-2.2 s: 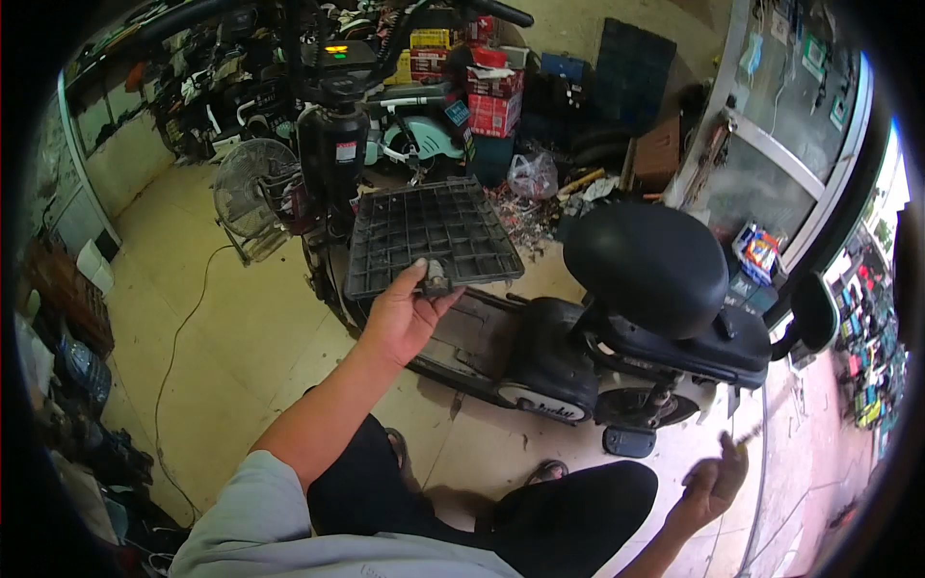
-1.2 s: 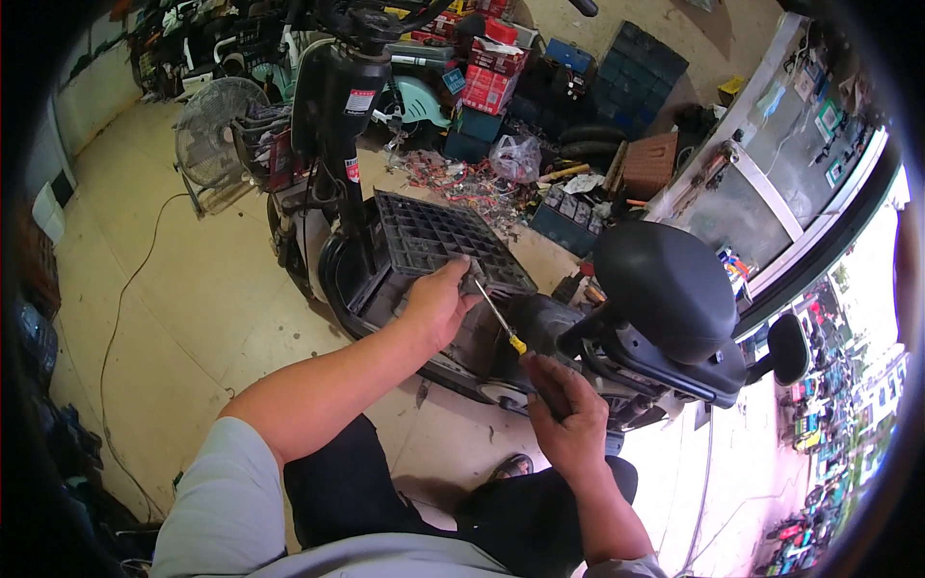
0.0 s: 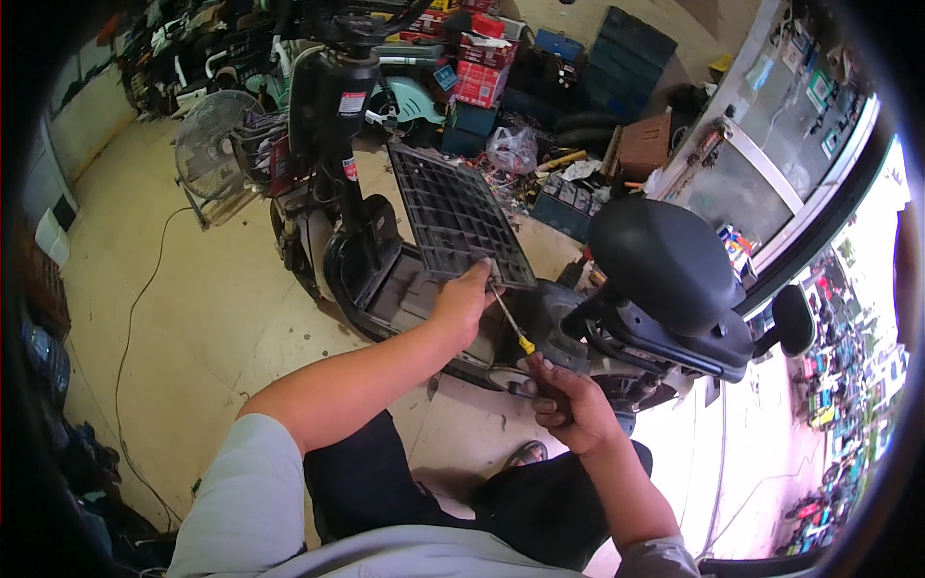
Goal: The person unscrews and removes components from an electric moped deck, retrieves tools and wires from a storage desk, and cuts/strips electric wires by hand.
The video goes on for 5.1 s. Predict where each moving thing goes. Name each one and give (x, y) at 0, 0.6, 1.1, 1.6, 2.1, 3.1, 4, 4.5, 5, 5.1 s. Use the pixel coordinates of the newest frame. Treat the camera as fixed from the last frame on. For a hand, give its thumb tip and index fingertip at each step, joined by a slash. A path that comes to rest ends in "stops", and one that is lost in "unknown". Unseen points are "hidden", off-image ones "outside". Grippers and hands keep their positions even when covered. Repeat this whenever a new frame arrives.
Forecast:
black ribbed plastic deck cover: (457, 217) (453, 233) (449, 224) (456, 216) (470, 225) (469, 231) (465, 228) (471, 230) stops
screwdriver with red-brown handle and yellow collar: (529, 348) (561, 310) (548, 276) (554, 283) (573, 278) (568, 278) (571, 280) (582, 278) stops
small metal lock latch: (488, 275) (496, 267) (488, 254) (491, 241) (503, 250) (498, 253) stops
left hand: (485, 261)/(495, 264) (482, 248)/(494, 251) (473, 237)/(484, 238) (472, 224)/(486, 222) (487, 233)/(500, 234) (479, 237)/(493, 236) (481, 236)/(499, 238) stops
right hand: (549, 363)/(532, 361) (606, 322)/(618, 304) (585, 296)/(599, 272) (583, 330)/(597, 298) (607, 308)/(619, 284) (610, 313)/(622, 283) (617, 312)/(638, 273) (625, 306)/(651, 273) (634, 311)/(645, 287) (637, 315)/(644, 295)

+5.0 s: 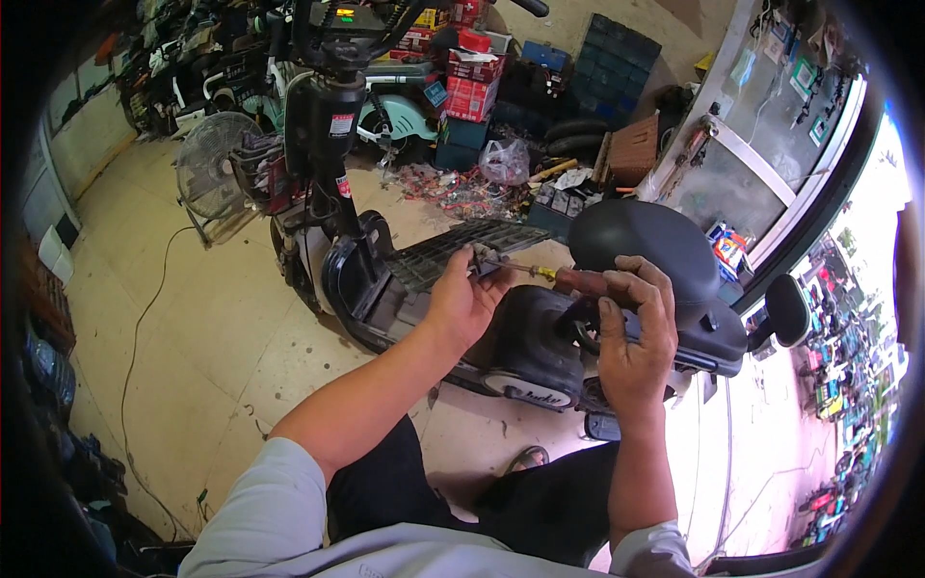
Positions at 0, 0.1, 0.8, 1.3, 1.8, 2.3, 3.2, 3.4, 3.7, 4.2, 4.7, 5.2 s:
black ribbed plastic deck cover: (462, 241) (460, 241) (464, 250) (456, 256) (469, 260) (468, 260) (461, 259) (451, 256) (451, 255) (458, 257) stops
screwdriver with red-brown handle and yellow collar: (558, 275) (557, 276) (540, 326) (521, 401) (545, 322) (546, 325) (531, 287) (529, 288) (529, 284) (538, 288) (542, 292) (543, 284)
small metal lock latch: (484, 262) (482, 262) (473, 263) (461, 262) (480, 274) (479, 274) (480, 275) (477, 273) (475, 272) (481, 277) stops
left hand: (466, 248)/(488, 250) (464, 248)/(487, 249) (455, 248)/(470, 254) (449, 254)/(459, 258) (467, 262)/(477, 268) (467, 260)/(475, 267) (464, 262)/(476, 268) (460, 260)/(475, 265) stops
right hand: (610, 305)/(618, 281) (612, 309)/(616, 288) (587, 358)/(598, 335) (554, 441)/(557, 393) (572, 362)/(578, 332) (571, 365)/(580, 333) (566, 315)/(569, 280) (565, 313)/(571, 274) (568, 307)/(574, 275) (577, 310)/(584, 271) (582, 316)/(582, 284) (583, 311)/(588, 281)

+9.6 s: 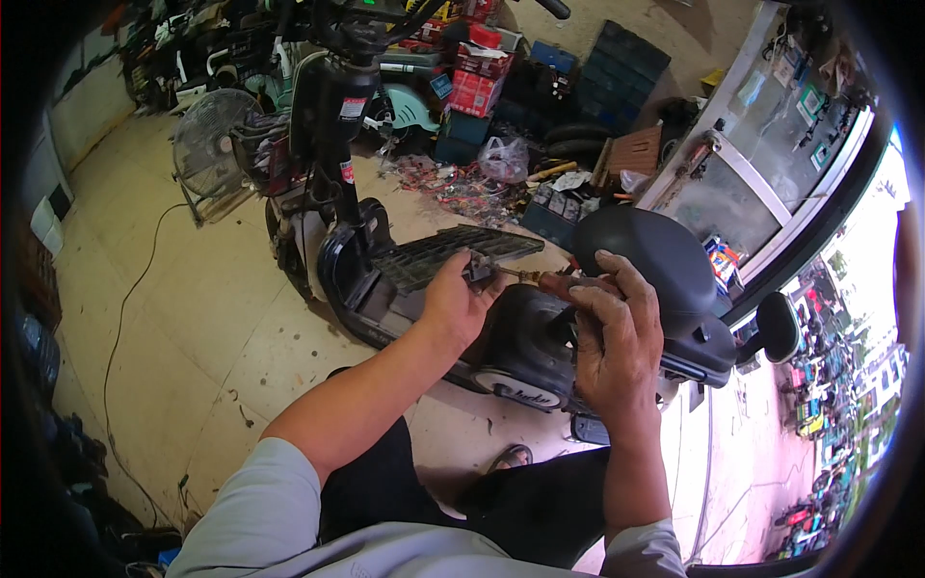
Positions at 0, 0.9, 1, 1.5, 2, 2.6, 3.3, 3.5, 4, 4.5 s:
black ribbed plastic deck cover: (457, 246) (457, 248) (463, 249) (459, 248) (461, 250) (459, 244) (467, 234) (469, 233) (477, 216) (510, 207)
screwdriver with red-brown handle and yellow collar: (542, 279) (548, 286) (548, 285) (555, 291) (559, 288) (556, 289) (569, 299) (611, 330) (557, 404) (541, 415)
small metal lock latch: (480, 269) (478, 272) (482, 273) (481, 272) (482, 271) (481, 269) (486, 263) (492, 269) (499, 294) (503, 313)
left hand: (465, 251)/(478, 255) (465, 254)/(477, 258) (469, 254)/(481, 258) (467, 254)/(480, 257) (468, 252)/(482, 255) (466, 251)/(484, 254) (468, 247)/(485, 251) (473, 251)/(492, 257) (482, 280)/(500, 294) (497, 299)/(495, 316)
right hand: (585, 308)/(594, 286) (592, 313)/(602, 285) (589, 313)/(599, 284) (597, 308)/(608, 280) (601, 308)/(615, 279) (602, 320)/(607, 298) (614, 337)/(634, 327) (691, 331)/(704, 305) (506, 321)/(520, 291) (503, 320)/(510, 307)

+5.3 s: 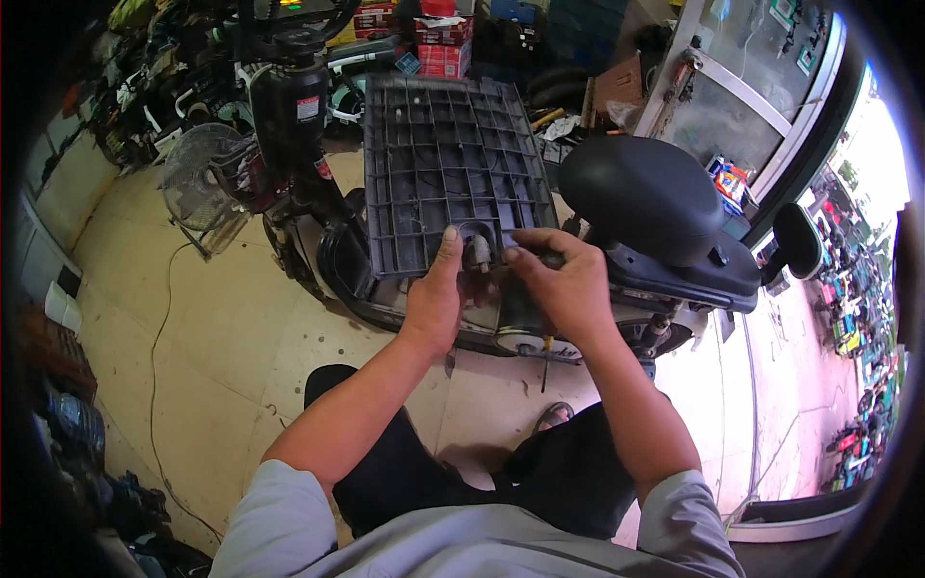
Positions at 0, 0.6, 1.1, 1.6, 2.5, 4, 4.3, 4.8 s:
black ribbed plastic deck cover: (454, 173) (472, 194) (451, 259) (441, 260) (450, 226) (437, 170) (438, 172) (448, 174)
screwdriver with red-brown handle and yellow collar: (548, 341) (538, 331) (508, 348) (538, 334) (523, 341) (521, 348) (519, 348) (518, 356)
small metal lock latch: (480, 251) (479, 246) (456, 294) (446, 282) (470, 272) (469, 256) (475, 257) (482, 258)
left hand: (450, 229)/(484, 254) (449, 230)/(480, 252) (443, 266)/(460, 276) (432, 257)/(447, 265) (458, 245)/(465, 252) (455, 245)/(470, 237) (463, 247)/(479, 237) (470, 249)/(484, 239)
right hand: (516, 254)/(522, 244) (546, 231)/(541, 249) (497, 267)/(500, 292) (597, 323)/(575, 327) (542, 387)/(551, 360) (559, 379)/(549, 359) (562, 372)/(536, 363) (543, 370)/(516, 368)

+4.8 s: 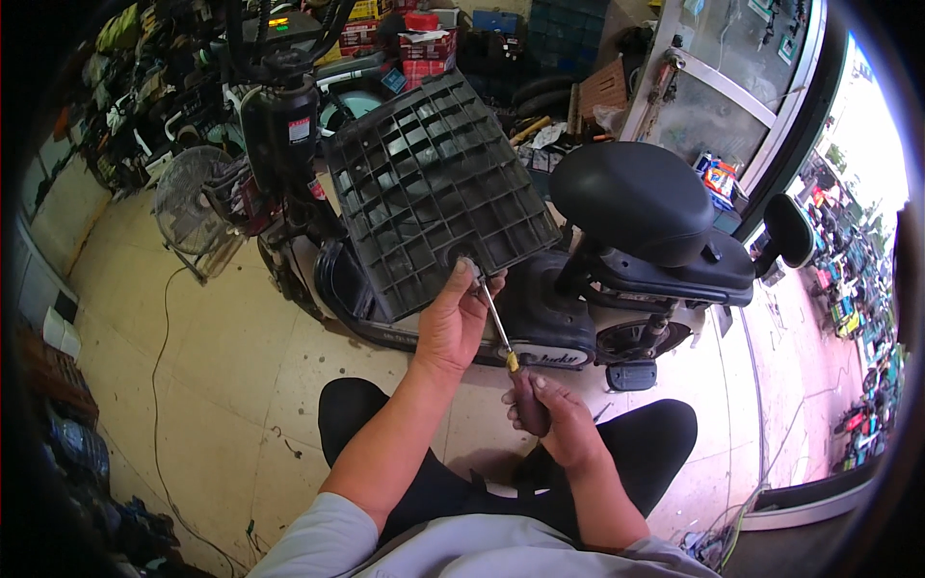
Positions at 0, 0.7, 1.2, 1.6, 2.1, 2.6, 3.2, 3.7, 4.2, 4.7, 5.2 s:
black ribbed plastic deck cover: (437, 192) (456, 198) (468, 236) (463, 245) (468, 255) (478, 290) (477, 279) (452, 284) (386, 221) (472, 279) (472, 290)
small metal lock latch: (474, 273) (481, 282) (478, 289) (462, 285) (464, 305) (491, 318) (508, 331) (518, 314) (529, 360) hidden hidden
left hand: (462, 265)/(476, 254) (473, 276)/(487, 271) (461, 269)/(476, 275) (450, 259)/(461, 276) (451, 277)/(456, 301) (474, 296)/(479, 323) (492, 318)/(500, 337) (456, 330)/(456, 321) (377, 355)/(376, 332) (397, 403)/(388, 353) (419, 436)/(403, 364)
right hand: (542, 379)/(515, 379) (498, 361)/(511, 363) (497, 359)/(509, 362) (527, 377)/(537, 368) (655, 423)/(653, 428) (664, 389)/(661, 391) (503, 358)/(503, 327) (523, 328)/(524, 300) (536, 356)/(532, 359) (392, 386)/(388, 391) (329, 364)/(320, 377)

